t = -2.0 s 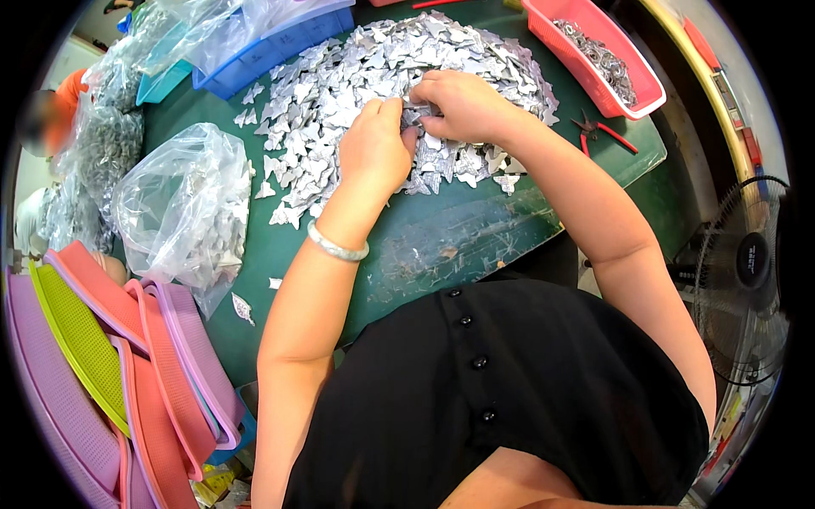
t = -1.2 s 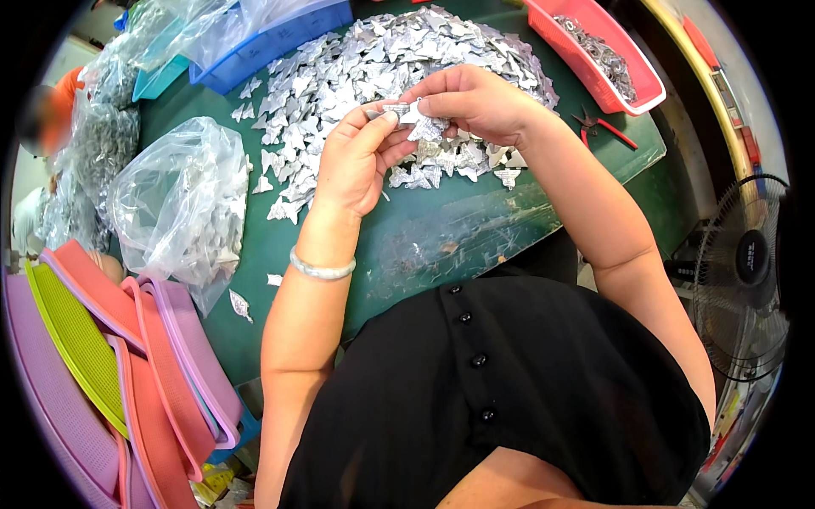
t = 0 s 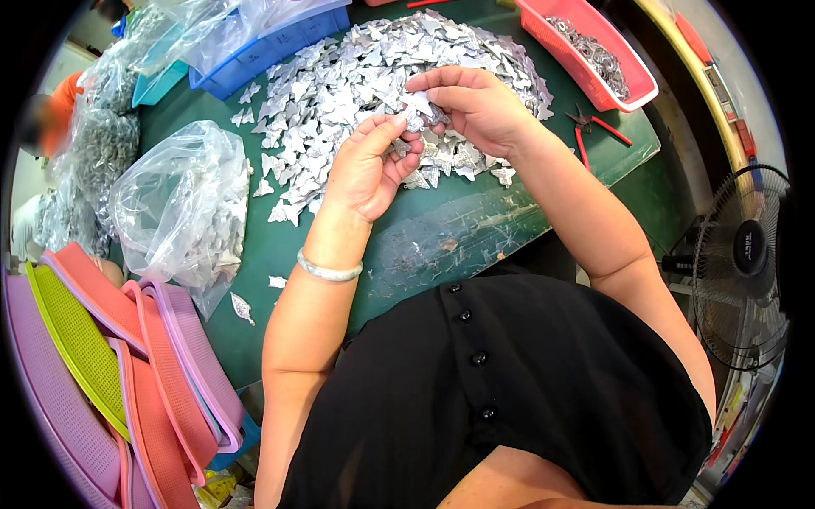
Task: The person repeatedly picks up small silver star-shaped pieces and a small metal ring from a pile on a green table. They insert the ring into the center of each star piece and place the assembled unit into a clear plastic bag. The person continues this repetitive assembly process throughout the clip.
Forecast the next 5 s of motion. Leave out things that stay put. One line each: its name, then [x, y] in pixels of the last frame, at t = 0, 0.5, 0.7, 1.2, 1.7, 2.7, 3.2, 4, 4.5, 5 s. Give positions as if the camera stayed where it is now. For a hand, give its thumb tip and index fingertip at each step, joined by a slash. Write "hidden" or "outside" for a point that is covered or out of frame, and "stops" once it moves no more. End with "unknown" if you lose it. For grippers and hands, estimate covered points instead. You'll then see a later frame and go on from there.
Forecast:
bunch of silver butterfly-shaped pieces: [410, 122] [414, 129] [407, 129] [403, 149] [378, 143] hidden hidden hidden hidden hidden
bunch of silver butterfly-shaped pieces: hidden hidden hidden hidden hidden hidden [434, 96] [428, 114] [406, 124] [417, 116]
left hand: [397, 120]/[398, 122] [392, 116]/[399, 116] [382, 113]/[383, 113] [379, 116]/[414, 118] [356, 115]/[374, 99] [393, 126]/[400, 121] [389, 111]/[397, 102] [333, 100]/[383, 94] [355, 103]/[411, 94] [394, 116]/[408, 96]
right hand: [429, 95]/[411, 88] [429, 119]/[402, 99] [434, 123]/[403, 91] [436, 112]/[411, 71] [468, 105]/[447, 86] [463, 123]/[438, 113] [435, 97]/[432, 93] [437, 103]/[422, 101] [430, 108]/[412, 89] [447, 101]/[423, 74]

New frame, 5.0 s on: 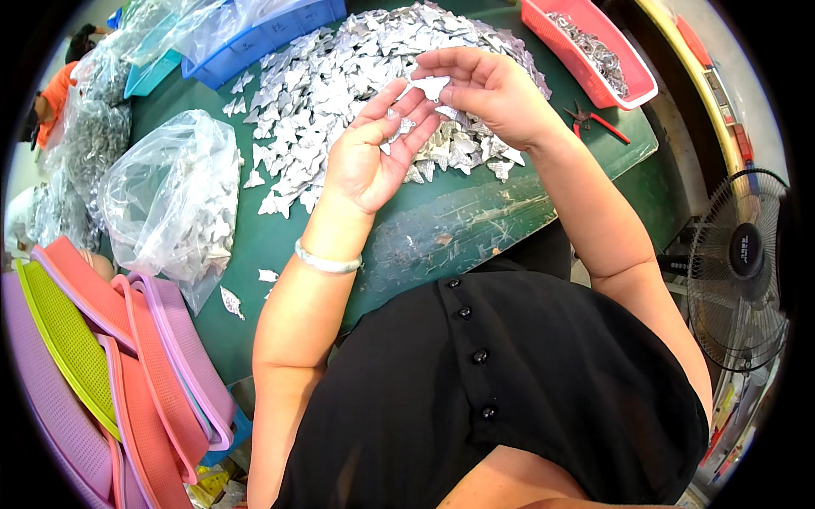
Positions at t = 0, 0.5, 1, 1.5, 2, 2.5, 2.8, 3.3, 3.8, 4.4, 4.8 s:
bunch of silver butterfly-shaped pieces: [414, 107] [396, 127] [391, 137] [406, 133] [234, 114] hidden hidden hidden hidden hidden hidden
bunch of silver butterfly-shaped pieces: hidden hidden hidden hidden hidden hidden hidden [434, 90] [404, 107] [411, 106] [402, 122]
left hand: [390, 107]/[405, 86] [365, 96]/[403, 92] [369, 105]/[402, 107] [349, 93]/[427, 92] [214, 85]/[239, 59] [205, 118]/[204, 100] [365, 109]/[377, 107] [369, 116]/[384, 112] [375, 117]/[392, 117] [382, 127]/[393, 108] [377, 114]/[399, 112]
right hand: [445, 92]/[421, 64] [433, 105]/[394, 63] [434, 79]/[420, 47] [438, 80]/[410, 50] [484, 128]/[471, 97] [434, 145]/[409, 112] [435, 134]/[419, 115] [435, 95]/[425, 88] [417, 98]/[411, 89] [433, 93]/[426, 82] [426, 101]/[418, 88]

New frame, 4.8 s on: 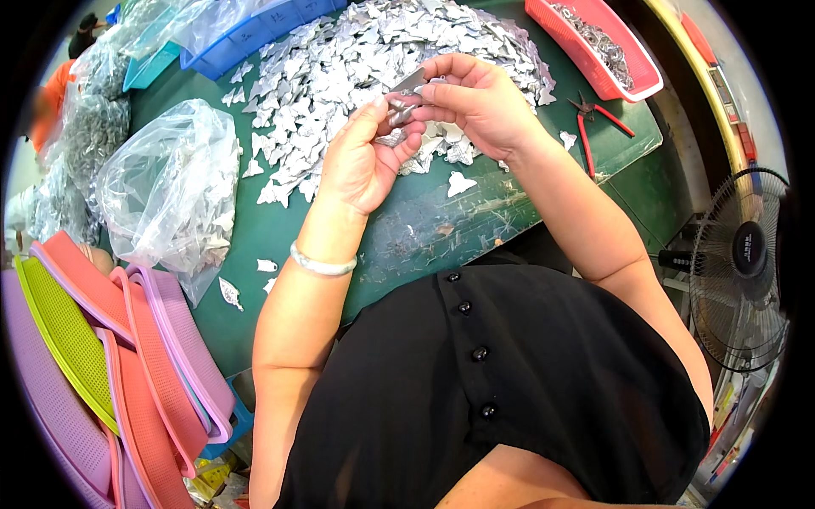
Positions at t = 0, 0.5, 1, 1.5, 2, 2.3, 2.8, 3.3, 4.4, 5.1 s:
bunch of silver butterfly-shaped pieces: [402, 109] [402, 109] [396, 125] [411, 108] [405, 118] [399, 126] [387, 136] [405, 124] [396, 138] hidden
left hand: [377, 101]/[400, 100] [382, 113]/[393, 102] [370, 108]/[388, 107] [388, 110]/[393, 108] [369, 101]/[388, 97] [356, 99]/[389, 110] [364, 100]/[397, 99] [362, 102]/[393, 99] [359, 95]/[411, 90] [159, 159]/[155, 140]
right hand: [428, 89]/[420, 75] [445, 78]/[441, 68] [447, 81]/[437, 69] [432, 107]/[413, 90] [438, 103]/[414, 85] [436, 103]/[412, 77] [439, 106]/[405, 76] [455, 99]/[429, 59] [478, 160]/[463, 102] [468, 137]/[439, 120]

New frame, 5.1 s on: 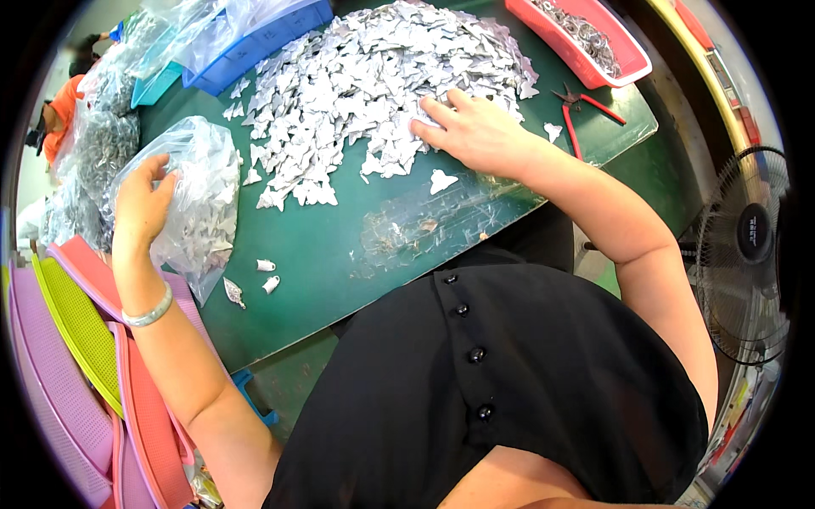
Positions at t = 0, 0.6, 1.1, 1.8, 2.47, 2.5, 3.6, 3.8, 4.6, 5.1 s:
bunch of silver butterfly-shaped pieces: hidden [432, 89] [392, 116] [394, 120] [401, 105] [402, 104] [378, 139] [380, 134] [375, 144] [383, 144]
left hand: [165, 170]/[160, 153] [369, 114]/[383, 108] [358, 118]/[381, 113] [355, 119]/[385, 108] [340, 128]/[372, 119] [340, 125]/[373, 116] [332, 113]/[382, 101] [350, 119]/[383, 104] [341, 116]/[380, 108] [346, 117]/[382, 118]
right hand: [451, 135]/[420, 120] [434, 96]/[421, 86] [409, 100]/[388, 89] [418, 99]/[397, 87] [419, 90]/[403, 76] [420, 90]/[403, 77] [413, 103]/[391, 97] [407, 106]/[393, 106] [413, 133]/[382, 112] [435, 136]/[377, 86]

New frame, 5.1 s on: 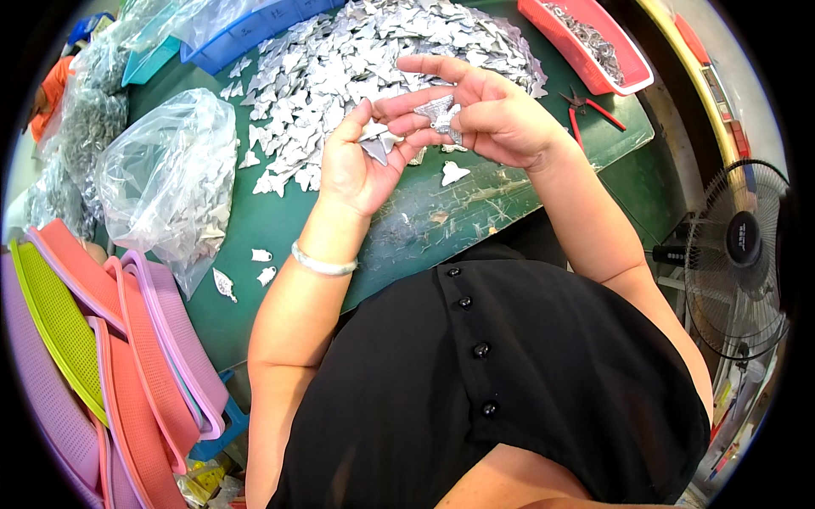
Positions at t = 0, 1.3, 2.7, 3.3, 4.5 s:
left hand: [363, 100]/[401, 104] [361, 104]/[405, 106] [195, 93]/[188, 77] [399, 111]/[411, 109] [341, 97]/[378, 89]
right hand: [460, 126]/[403, 70] [439, 88]/[398, 58] [470, 125]/[435, 98] [462, 102]/[443, 87] [450, 75]/[421, 67]

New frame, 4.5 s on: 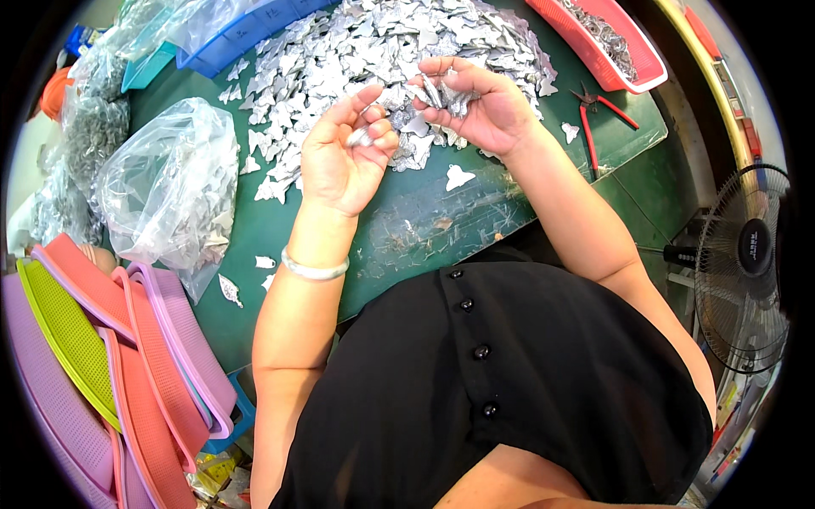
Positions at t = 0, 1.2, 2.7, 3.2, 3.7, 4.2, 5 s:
bunch of silver butterfly-shaped pieces: [441, 97] [436, 104] [442, 102] [465, 107] [553, 131] [567, 121] [430, 125]
silver butterfly-shaped piece: hidden [398, 104] [390, 114] [402, 118] outside hidden hidden
left hand: [338, 102]/[376, 92] [375, 108]/[380, 104] [372, 113]/[377, 103] [387, 114]/[394, 99] outside [497, 29]/[523, 13] [397, 130]/[389, 126]
right hand: [452, 75]/[423, 66] [434, 104]/[419, 76] [445, 96]/[431, 65] [462, 98]/[450, 72] [547, 124]/[540, 101] [565, 114]/[559, 90] [432, 124]/[418, 91]

